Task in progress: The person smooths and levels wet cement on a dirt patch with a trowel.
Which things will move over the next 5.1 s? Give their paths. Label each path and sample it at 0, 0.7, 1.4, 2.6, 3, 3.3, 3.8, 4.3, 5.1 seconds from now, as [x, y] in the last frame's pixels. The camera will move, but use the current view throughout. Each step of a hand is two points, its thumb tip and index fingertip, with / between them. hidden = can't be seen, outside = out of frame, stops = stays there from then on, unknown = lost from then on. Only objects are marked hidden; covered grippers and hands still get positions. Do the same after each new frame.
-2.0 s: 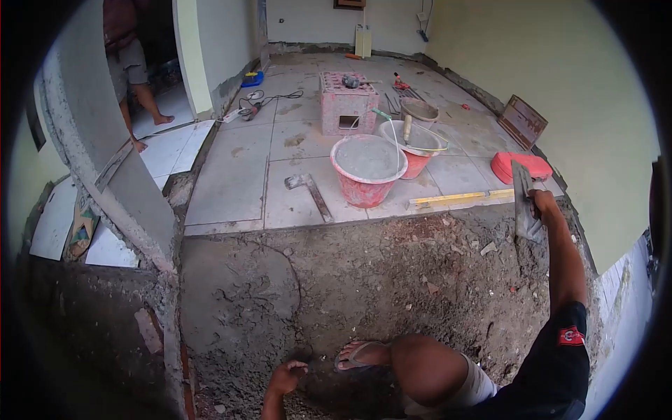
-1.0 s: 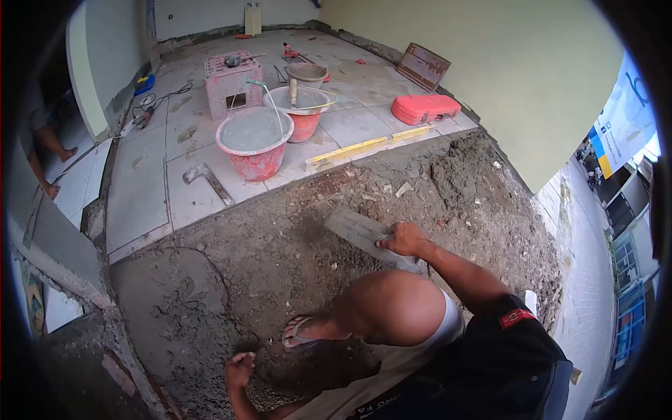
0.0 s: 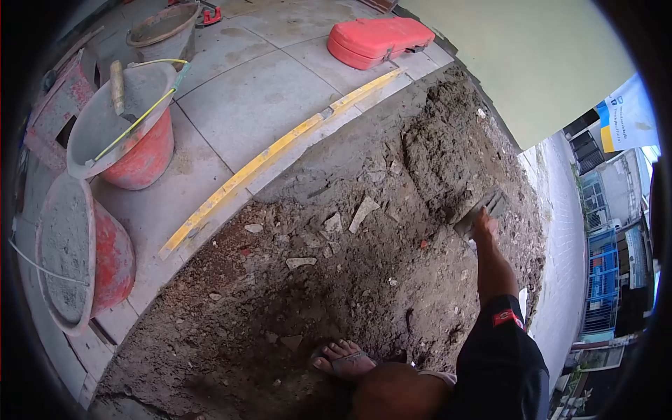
rectangular cement trowel: [478, 214] [419, 195] [324, 384] outside outside hidden [116, 416] outside [122, 405]
left hand: outside/[199, 419] [197, 406]/[197, 403] outside outside outside outside outside outside outside
right hand: [480, 204]/[472, 218] [429, 178]/[427, 186] [322, 383]/[338, 378] outside outside unknown

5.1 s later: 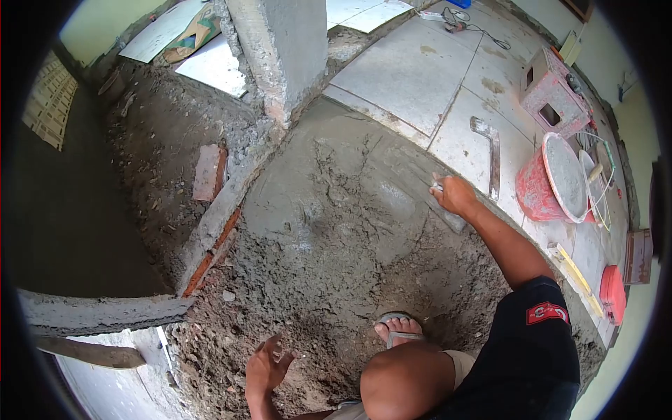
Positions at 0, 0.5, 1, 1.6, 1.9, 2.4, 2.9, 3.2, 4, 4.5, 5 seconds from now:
rectangular cement trowel: [428, 186] [429, 203] [431, 245] [361, 151] [337, 192] [346, 136] [365, 123] [363, 116] [426, 162] [388, 152] [345, 155]
left hand: [295, 356]/[277, 339] [313, 364]/[294, 344] [317, 366]/[297, 346] [318, 369]/[299, 355] [322, 359]/[305, 346] [311, 362]/[291, 351] [319, 370]/[301, 360] [320, 369]/[302, 358] [314, 363]/[294, 348] [321, 366]/[300, 351] [325, 371]/[306, 358]
right hand: [431, 189]/[436, 181] [438, 215]/[441, 203] [438, 246]/[433, 244] [359, 145]/[368, 142] [341, 190]/[348, 186] [349, 131]/[359, 134] [363, 115]/[371, 122] [362, 107]/[370, 113] [429, 157]/[439, 163] [393, 154]/[401, 145] [343, 151]/[353, 150]

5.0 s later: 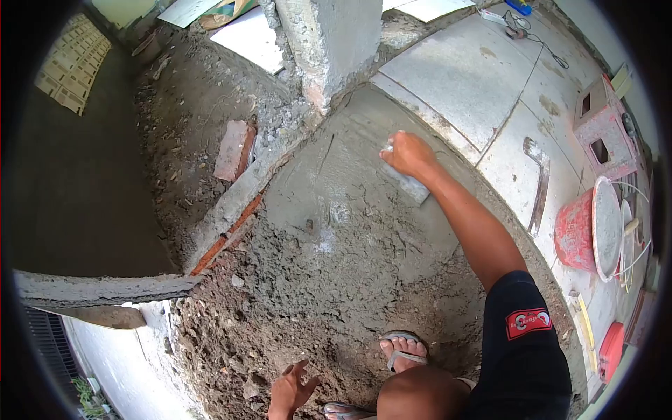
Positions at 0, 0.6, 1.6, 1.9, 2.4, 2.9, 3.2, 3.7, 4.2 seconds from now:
rectangular cement trowel: [385, 156] [417, 173] [357, 225] [356, 173] [385, 161] [376, 149] [370, 174] [338, 231] [415, 211]
left hand: [319, 379]/[304, 362] [304, 392]/[290, 373] [306, 393]/[287, 373] [305, 386]/[285, 367] [301, 398]/[284, 377] [303, 394]/[288, 372] [309, 398]/[288, 379] [311, 397]/[290, 374] [310, 399]/[295, 376]
right hand: [385, 152]/[396, 152] [418, 170]/[427, 169] [365, 242]/[371, 232] [363, 180]/[369, 176] [382, 153]/[392, 152] [381, 155]/[390, 156] [366, 165]/[377, 162] [345, 245]/[352, 238] [421, 221]/[431, 208]

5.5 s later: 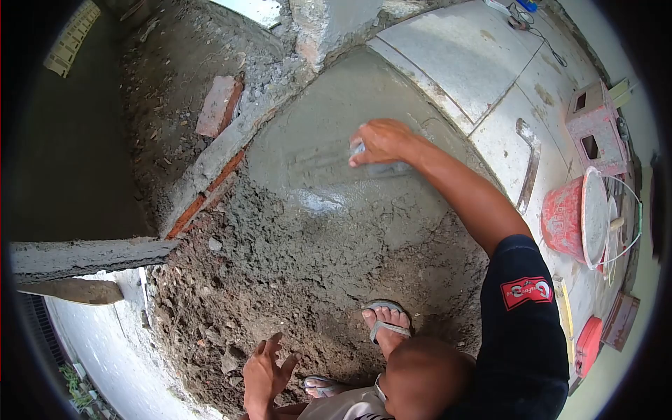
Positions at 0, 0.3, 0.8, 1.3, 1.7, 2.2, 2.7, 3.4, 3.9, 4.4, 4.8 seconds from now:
rectangular cement trowel: [348, 164] [385, 240] [396, 180] [441, 194] [393, 159] [474, 211] [384, 177] [352, 148] [387, 112] [442, 175] [413, 153]
left hand: [298, 358]/[277, 336] [291, 364]/[277, 338] [289, 360]/[274, 332] [293, 364]/[279, 336] [299, 355]/[279, 330] [293, 356]/[279, 329] [290, 361]/[273, 336] [293, 367]/[279, 345] [288, 368]/[273, 347] [290, 376]/[274, 354] [297, 374]/[277, 353]
right hand: [355, 166]/[357, 147] [396, 256]/[400, 242] [399, 200]/[405, 187] [447, 208]/[454, 193] [394, 174]/[403, 172] [479, 215]/[487, 209] [393, 188]/[399, 176] [360, 159]/[365, 150] [392, 111]/[399, 109] [448, 170]/[459, 161] [419, 155]/[430, 145]

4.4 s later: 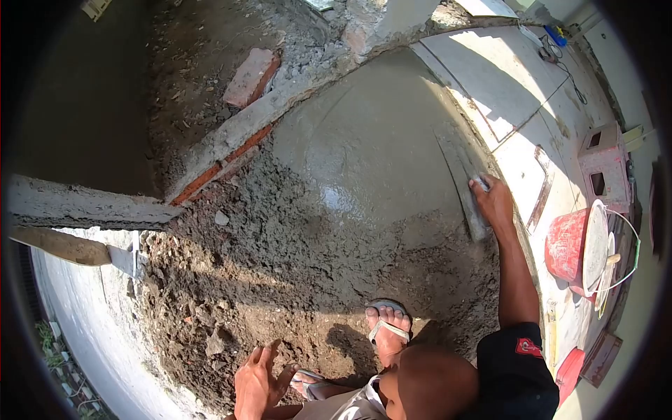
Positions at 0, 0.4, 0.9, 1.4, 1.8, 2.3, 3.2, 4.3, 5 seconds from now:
rectangular cement trowel: [465, 184] [442, 158] [413, 149] [442, 120] [492, 215] [443, 158] [441, 93] [436, 107] [379, 223]
left hand: [287, 367]/[273, 342] [298, 366]/[278, 341] [295, 363]/[283, 339] [288, 352]/[274, 329] [291, 352]/[279, 328] [288, 348]/[272, 324] [294, 352]/[280, 332] [291, 362]/[272, 338] [287, 376]/[266, 354]
right hand: [473, 180]/[482, 173] [448, 161]/[458, 153] [424, 163]/[432, 158] [446, 118]/[454, 124] [500, 216]/[505, 210] [448, 174]/[454, 166] [439, 84]/[445, 94] [440, 111]/[453, 114] [397, 233]/[396, 214]

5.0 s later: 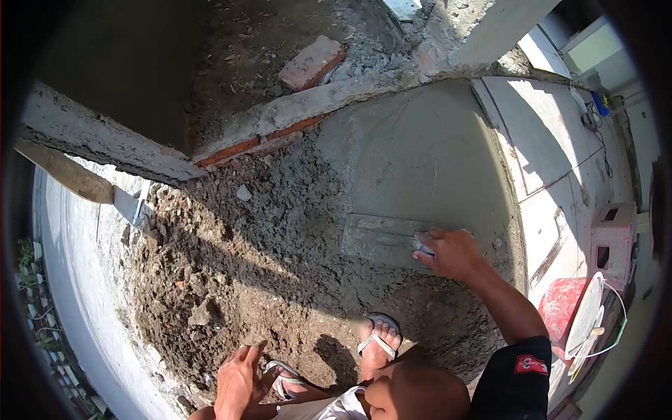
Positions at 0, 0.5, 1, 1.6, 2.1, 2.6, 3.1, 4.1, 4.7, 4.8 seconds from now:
rectangular cement trowel: [404, 241] [362, 142] [412, 250] [415, 221] [413, 212] [479, 215] [396, 206] [441, 162] [456, 254] [457, 241]
left hand: [276, 368]/[261, 342] [282, 371]/[267, 345] [283, 367]/[264, 339] [272, 371]/[265, 342] [282, 356]/[277, 326] [289, 368]/[277, 339] [285, 366]/[277, 333] [280, 377]/[263, 348] [262, 402]/[249, 366] [266, 408]/[254, 371]
right hand: [418, 256]/[421, 238] [374, 146]/[375, 129] [427, 263]/[424, 244] [416, 239]/[425, 234] [414, 239]/[420, 226] [485, 220]/[495, 213] [397, 228]/[407, 222] [444, 164]/[455, 154] [461, 262]/[477, 251] [460, 247]/[475, 239]

